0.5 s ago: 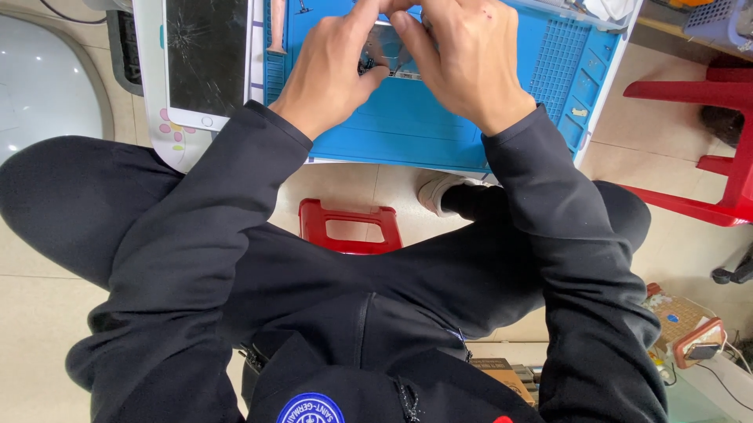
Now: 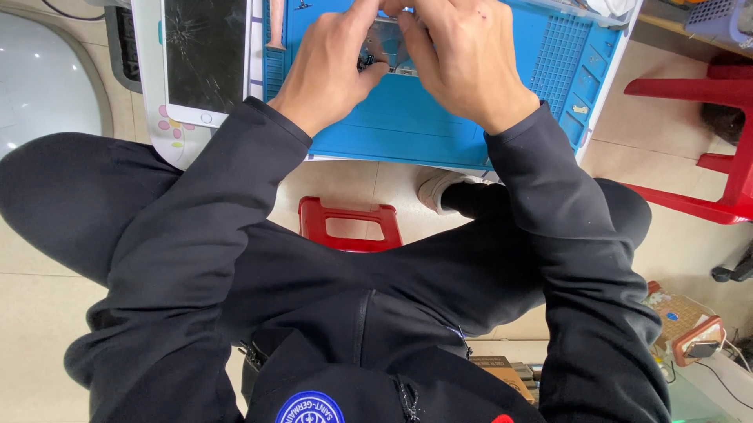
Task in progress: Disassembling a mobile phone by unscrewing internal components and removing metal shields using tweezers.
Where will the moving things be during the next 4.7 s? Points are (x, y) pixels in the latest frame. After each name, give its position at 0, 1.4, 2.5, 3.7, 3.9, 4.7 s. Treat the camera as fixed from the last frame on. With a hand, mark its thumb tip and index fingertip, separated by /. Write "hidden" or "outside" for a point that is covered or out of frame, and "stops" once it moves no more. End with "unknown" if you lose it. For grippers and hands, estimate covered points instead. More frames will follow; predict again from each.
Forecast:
open silver phone housing: (395, 46) (431, 46) (437, 52) (442, 64) (454, 54) (444, 50)
small silver screwdriver: hidden (423, 97) (418, 111) (406, 123) (419, 122) (424, 111)
left hand: (388, 60)/outside (398, 51)/(405, 6) (410, 60)/(417, 14) (413, 69)/(426, 25) (407, 84)/(427, 31) (397, 88)/(406, 33)
right hand: (409, 12)/(396, 14) (407, 94)/(405, 87) (410, 93)/(408, 100) (408, 94)/(400, 108) (413, 88)/(406, 99) (404, 94)/(410, 98)

